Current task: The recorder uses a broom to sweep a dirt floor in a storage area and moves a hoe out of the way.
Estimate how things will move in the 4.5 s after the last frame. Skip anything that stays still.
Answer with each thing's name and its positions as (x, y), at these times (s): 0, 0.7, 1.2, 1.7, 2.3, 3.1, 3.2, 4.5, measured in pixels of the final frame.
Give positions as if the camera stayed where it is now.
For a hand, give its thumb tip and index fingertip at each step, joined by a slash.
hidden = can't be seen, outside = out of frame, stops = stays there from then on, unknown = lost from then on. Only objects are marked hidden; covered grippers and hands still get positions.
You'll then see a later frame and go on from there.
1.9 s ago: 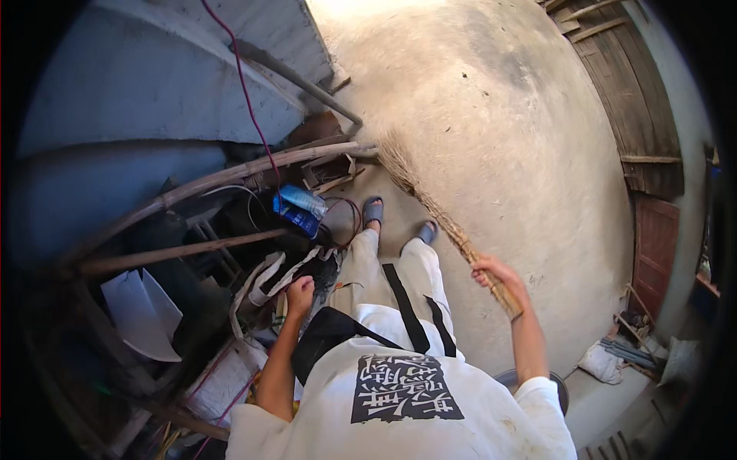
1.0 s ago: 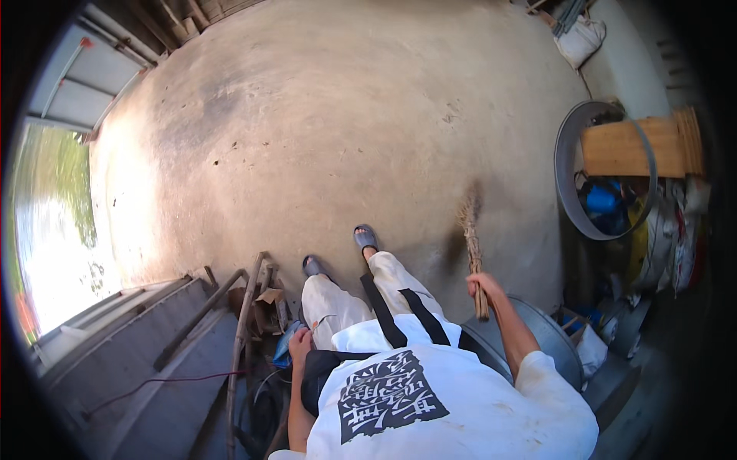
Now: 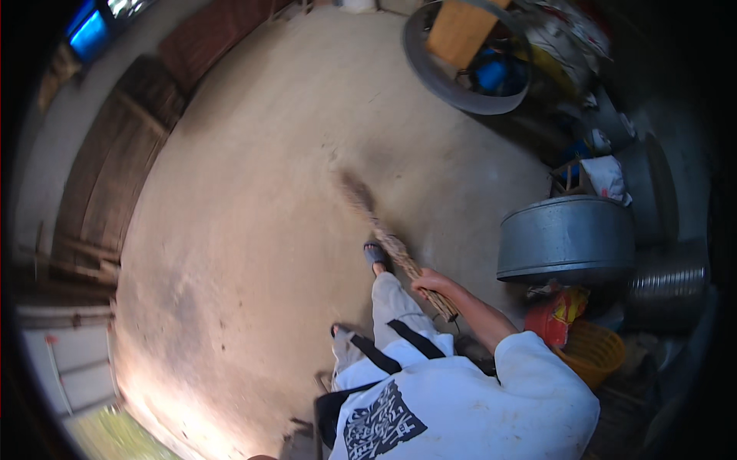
twig broom: (389, 242) (363, 190) (382, 162) (396, 137) (356, 106) (319, 89) (316, 84) (373, 18)
right hand: (411, 288)/(416, 287) (381, 231)/(382, 232) (413, 202)/(417, 199) (394, 165)/(397, 166) (397, 128)/(394, 129) (333, 104)/(339, 105) (332, 98)/(337, 98) (379, 24)/(381, 25)

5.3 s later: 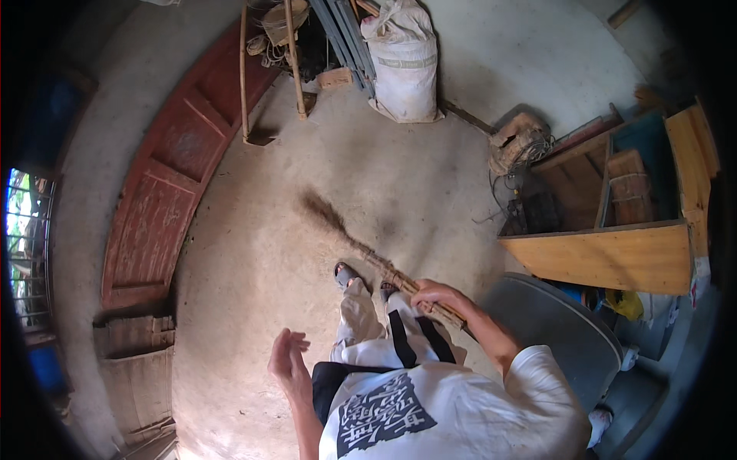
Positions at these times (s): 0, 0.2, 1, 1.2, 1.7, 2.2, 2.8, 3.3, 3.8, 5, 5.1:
twig broom: (378, 261) (414, 218) (440, 152) (419, 154) (373, 122) (313, 212) (386, 134) (368, 94) (359, 97) (350, 92) (359, 87)
narrow-bladed hoe with wooden handle: (294, 55) (294, 55) (294, 55) (294, 55) (294, 55) (294, 55) (294, 55) (294, 55) (276, 29) (227, 38) (232, 34)
left hand: (295, 343)/(290, 329) (269, 318)/(267, 304) (295, 232)/(292, 224) (289, 226)/(286, 218) (298, 256)/(293, 250) (288, 271)/(282, 264) (259, 162)/(259, 158) (270, 38)/(267, 30) (288, 4)/(285, 6) (250, 13)/(247, 12) (256, 8)/(252, 8)
right hand: (413, 304)/(414, 298) (434, 263)/(437, 259) (474, 182)/(476, 180) (438, 186)/(441, 186) (396, 145)/(396, 145) (364, 219)/(364, 218) (399, 169)/(403, 172) (398, 125)/(403, 125) (370, 121)/(377, 118) (376, 107)/(376, 102) (394, 100)/(395, 95)

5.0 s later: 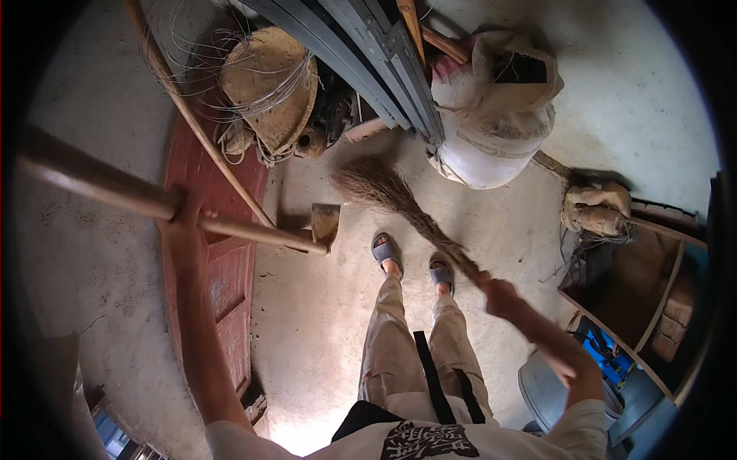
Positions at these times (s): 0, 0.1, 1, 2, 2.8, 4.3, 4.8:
twig broom: (443, 242) (457, 238) (462, 250) (465, 258) (482, 271) (357, 323) (340, 268)
narrow-bladed hoe with wooden handle: (190, 213) (189, 196) (272, 57) (288, 152) stops
wide-bladed hoe with wooden handle: (190, 117) (190, 117) (190, 117) (195, 160) (244, 327) (377, 453) (377, 451)
left hand: (202, 192)/(192, 199) (204, 170)/(195, 176) (295, 44)/(281, 51) (188, 129)/(180, 134) (276, 312)/(273, 318) (376, 459)/(375, 459) (378, 458)/(377, 457)
right hand: (489, 298)/(487, 281) (518, 309)/(516, 283) (503, 347)/(511, 332) (503, 345)/(509, 329) (521, 341)/(525, 326) (403, 348)/(403, 346) (381, 293)/(385, 289)

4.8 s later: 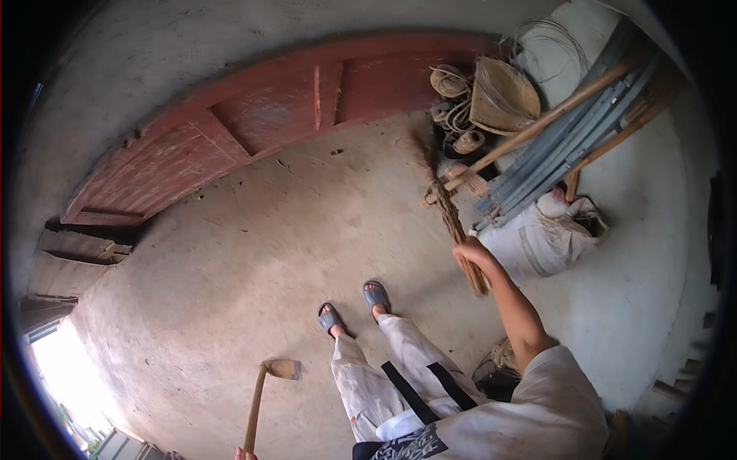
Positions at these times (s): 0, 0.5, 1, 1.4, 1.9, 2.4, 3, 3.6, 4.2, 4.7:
twig broom: (448, 212) (439, 199) (299, 248) (368, 241) (279, 317) (395, 248) (441, 275) (482, 281) (436, 252) (381, 219)
wide-bladed hoe with wooden handle: (253, 416) (250, 424) (245, 434) (247, 445) (243, 442) (231, 425) (177, 312) (383, 6) (458, 64) (458, 64)
left hand: (246, 425)/(242, 423) (244, 434)/(240, 432) (240, 455)/(236, 452) outside outside (215, 443)/(214, 440) (202, 285)/(200, 296) (399, 61)/(372, 69) (324, 299)/(318, 301) (302, 427)/(301, 424)
right hand: (456, 254)/(458, 254) (475, 250)/(473, 245) (333, 283)/(335, 271) (410, 298)/(411, 286) (317, 353)/(321, 347) (406, 298)/(410, 293) (472, 329)/(473, 323) (541, 304)/(542, 303) (500, 303)/(500, 300) (410, 260)/(420, 265)

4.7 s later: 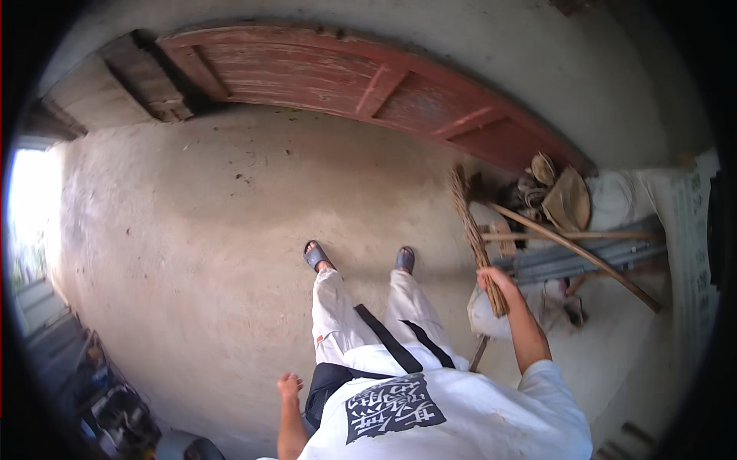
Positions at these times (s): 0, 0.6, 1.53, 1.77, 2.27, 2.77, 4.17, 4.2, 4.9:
twig broom: (474, 236) (446, 267) (395, 279) (398, 274) (397, 278) (424, 257) (261, 189) (252, 193) (182, 197)
wide-bladed hoe with wooden handle: (570, 246) (570, 246) (494, 272) (500, 265) (545, 238) (545, 195) stops
left hand: (294, 375)/(289, 372) (267, 322)/(265, 319) (404, 290)/(405, 294) (406, 288)/(408, 293) (409, 294)/(410, 297) (442, 276)/(439, 275) (277, 373)/(278, 372) (276, 375)/(278, 373) (231, 382)/(235, 380)
right hand: (478, 272)/(484, 278) (444, 311)/(448, 307) (507, 298)/(513, 289) (514, 290)/(518, 283) (539, 232)/(539, 230) (468, 294)/(460, 289) (261, 214)/(264, 216) (249, 216)/(251, 217) (196, 227)/(198, 227)

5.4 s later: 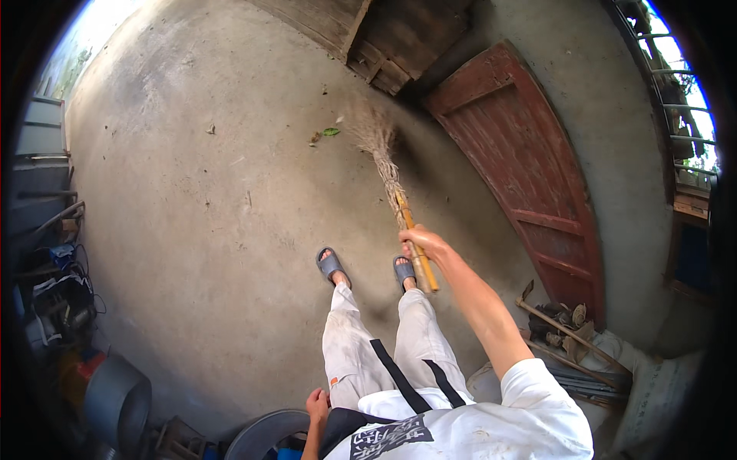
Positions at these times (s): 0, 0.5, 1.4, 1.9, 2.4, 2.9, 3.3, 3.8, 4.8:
twig broom: (396, 198) (474, 285) (423, 282) (365, 272) (400, 190) (327, 95) (329, 68) (317, 80) (520, 36)
left hand: (323, 391)/(322, 387) (305, 376)/(305, 372) (294, 370)/(296, 367) (294, 375)/(295, 370) (301, 347)/(301, 341) (317, 321)/(315, 319) (291, 294)/(292, 292) (249, 270)/(253, 271) (593, 99)/(546, 81)
right hand: (400, 239)/(405, 238) (468, 320)/(469, 325) (417, 339)/(420, 334) (344, 304)/(346, 305) (405, 257)/(407, 259) (329, 126)/(334, 127) (326, 105)/(332, 107) (318, 120)/(323, 123) (633, 174)/(601, 171)

